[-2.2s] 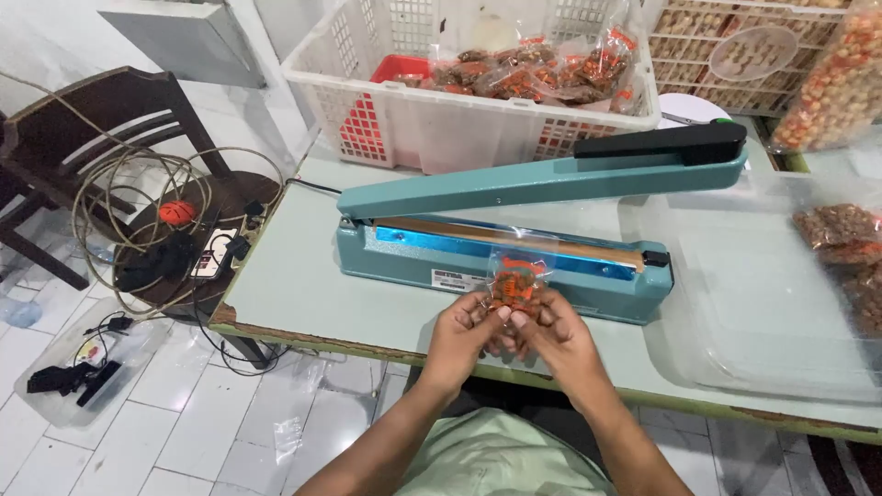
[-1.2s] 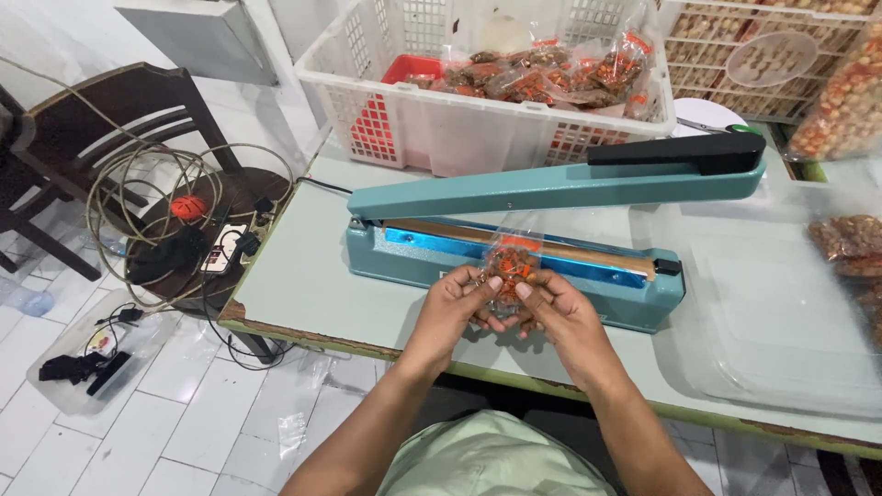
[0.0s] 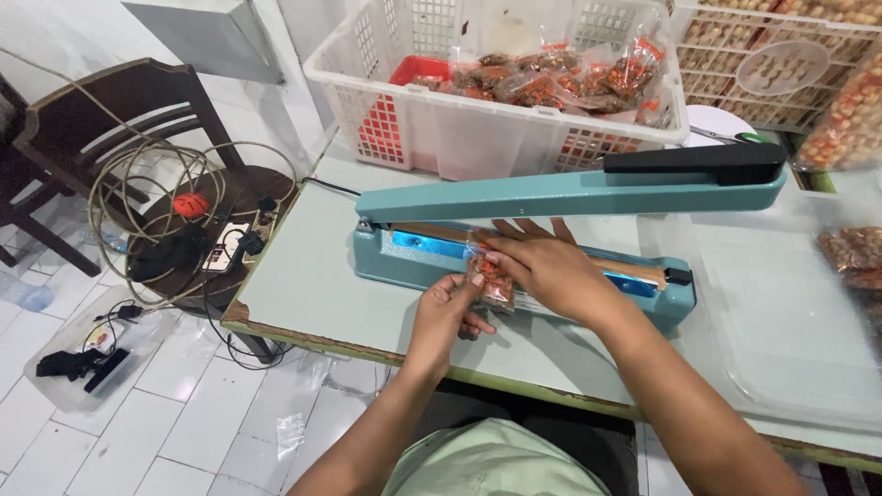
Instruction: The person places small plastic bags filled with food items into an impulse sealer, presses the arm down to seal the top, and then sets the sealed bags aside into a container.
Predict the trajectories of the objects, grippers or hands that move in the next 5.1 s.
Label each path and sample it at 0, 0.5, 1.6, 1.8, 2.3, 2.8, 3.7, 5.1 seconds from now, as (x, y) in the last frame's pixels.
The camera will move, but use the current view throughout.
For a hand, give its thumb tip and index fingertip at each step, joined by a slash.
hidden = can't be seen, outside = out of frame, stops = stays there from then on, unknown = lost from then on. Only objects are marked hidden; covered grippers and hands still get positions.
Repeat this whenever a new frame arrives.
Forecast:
teal impulse sealer arm with black handle: (573, 192) (573, 192) (572, 195) (547, 220) (532, 233) (532, 233) (529, 229) (524, 229)
left hand: (480, 279)/(482, 285) (483, 286)/(481, 289) (479, 281)/(480, 288) (479, 280)/(478, 289) (478, 278)/(476, 289) (464, 282)/(463, 286) (668, 321)/(666, 243) (663, 301)/(670, 243)
right hand: (489, 250)/(480, 241) (501, 240)/(489, 231) (657, 69)/(675, 50) (628, 152)/(646, 159) (625, 182)/(637, 207) stops

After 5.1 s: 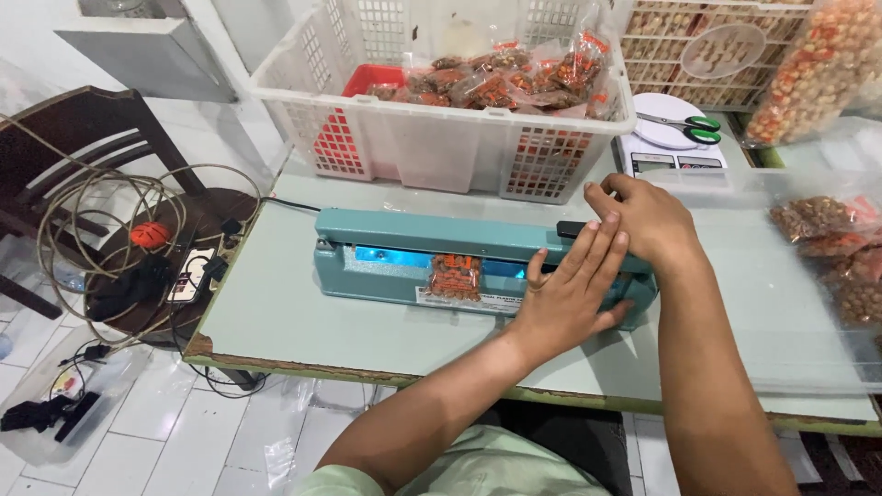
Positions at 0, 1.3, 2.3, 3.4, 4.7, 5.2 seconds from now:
left hand: (629, 295)/(628, 238) (629, 295)/(628, 239) (629, 294)/(628, 239) (630, 295)/(629, 241) (466, 301)/(474, 286) (466, 296)/(476, 281)

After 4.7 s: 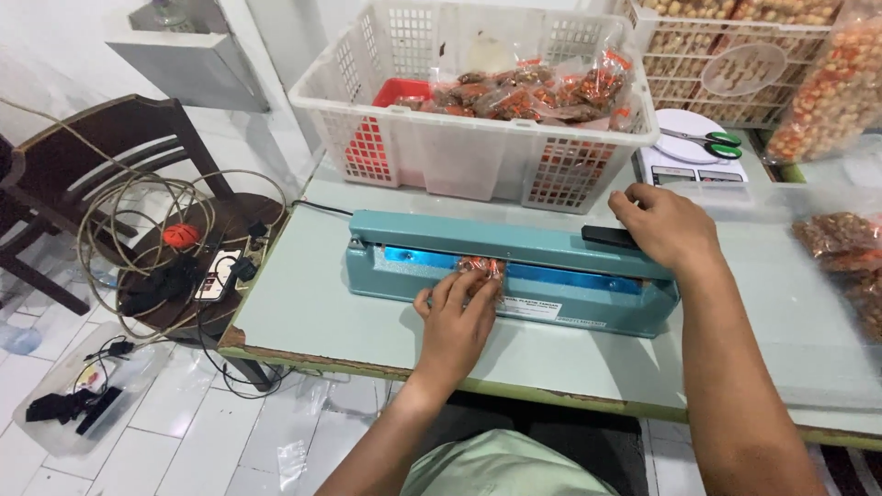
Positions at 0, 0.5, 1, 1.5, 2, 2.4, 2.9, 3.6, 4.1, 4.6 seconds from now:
small clear bag of orange-brown snacks: (480, 273) (480, 274) (481, 265) (490, 276) (552, 330) (563, 348) (555, 359) (528, 333) (510, 318) (546, 328)
teal impulse sealer arm with black handle: (517, 242) (516, 243) (543, 211) (547, 199) stops
left hand: (489, 300)/(497, 285) (488, 295)/(499, 280) (490, 291)/(500, 275) (499, 311)/(505, 296) (536, 399)/(537, 373) (527, 349)/(531, 342) (544, 353)/(550, 342) (513, 306)/(522, 309) (489, 289)/(499, 301) (483, 284)/(493, 286)
right hand: (609, 190)/(626, 206) (608, 196)/(627, 202) (639, 111)/(651, 126) (584, 256)/(587, 264) (566, 346)/(541, 304) (579, 372)/(550, 336) (567, 352)/(553, 341) (561, 323)/(551, 299) (585, 297)/(576, 292) (561, 302)/(544, 305)

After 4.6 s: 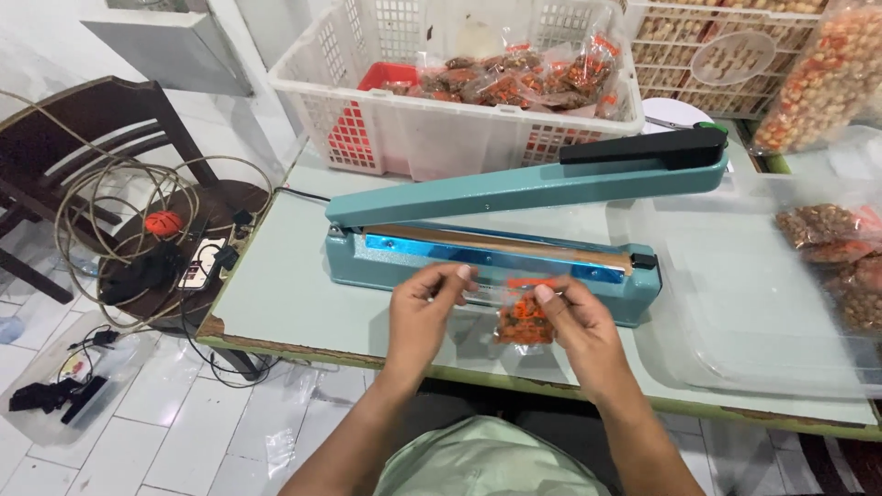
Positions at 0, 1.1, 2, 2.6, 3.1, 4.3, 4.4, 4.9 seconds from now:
small clear bag of orange-brown snacks: (526, 314) (566, 339) (803, 207) outside hidden hidden hidden hidden
small clear bag of brown nuts: hidden hidden hidden hidden (868, 307) (849, 310) (844, 308) (719, 288)
left hand: (465, 270)/(475, 273) (456, 298)/(483, 295) (480, 300)/(501, 302) (511, 309)/(521, 305) (516, 315)/(526, 312) (523, 322)/(530, 317) (524, 323)/(529, 319) (523, 334)/(527, 326)
right hand: (543, 288)/(526, 291) (568, 365)/(554, 327) (823, 162)/(836, 147) outside (881, 323)/outside (811, 307)/(845, 321) (814, 316)/(837, 319) (702, 308)/(702, 304)

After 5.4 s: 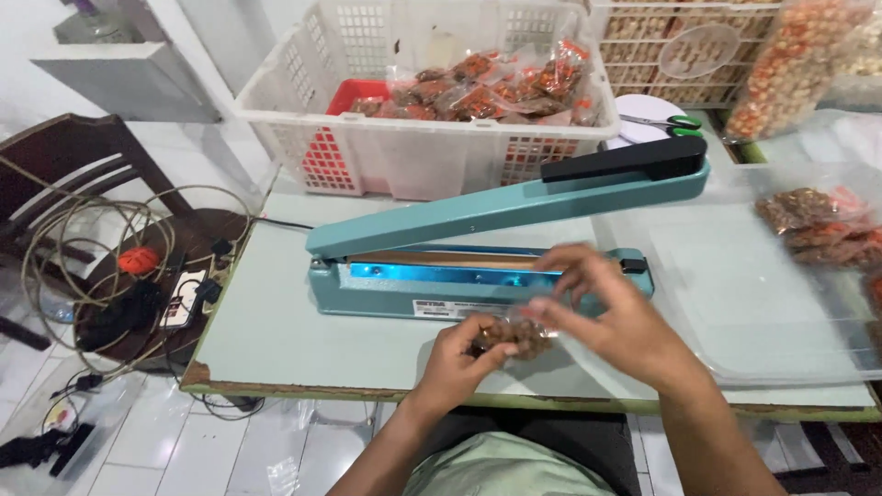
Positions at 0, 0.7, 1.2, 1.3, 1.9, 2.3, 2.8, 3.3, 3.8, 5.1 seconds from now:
left hand: (513, 349)/(504, 336) (511, 352)/(498, 331) (491, 351)/(496, 331) (490, 350)/(494, 333) (504, 342)/(496, 345) (509, 345)/(508, 341) (512, 350)/(506, 357) (514, 347)/(506, 358) (515, 350)/(504, 363) (512, 348)/(505, 333)
right hand: (536, 306)/(535, 270) (519, 346)/(515, 322) (503, 359)/(502, 341) (504, 356)/(500, 348) (509, 351)/(503, 351) (507, 347)/(505, 347) (504, 355)/(508, 351) (503, 360)/(509, 355) (515, 349)/(510, 340) (521, 343)/(511, 319)

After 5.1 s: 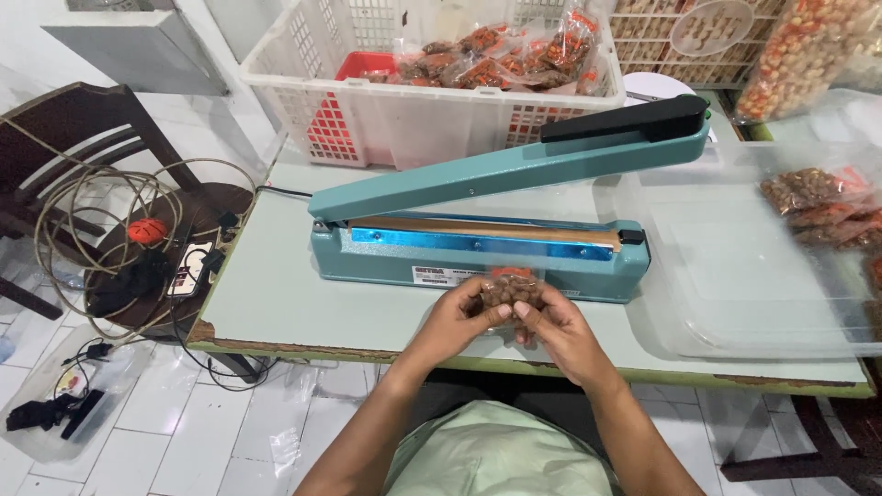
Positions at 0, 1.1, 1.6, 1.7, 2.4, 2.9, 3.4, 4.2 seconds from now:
small clear bag of brown nuts: (511, 293) (504, 287) (499, 285) (496, 286) (484, 284) (484, 285) (485, 288) (478, 285)
left hand: (512, 309)/(506, 296) (490, 282)/(498, 287) (481, 277)/(492, 283) (478, 282)/(491, 271) (480, 277)/(490, 269) (483, 277)/(492, 265) (487, 282)/(490, 272) (483, 277)/(484, 265)
right hand: (521, 306)/(511, 284) (520, 294)/(516, 280) (509, 304)/(497, 296) (501, 307)/(492, 299) (488, 306)/(485, 300) (492, 292)/(480, 295) (487, 295)/(478, 299) (497, 288)/(501, 301)

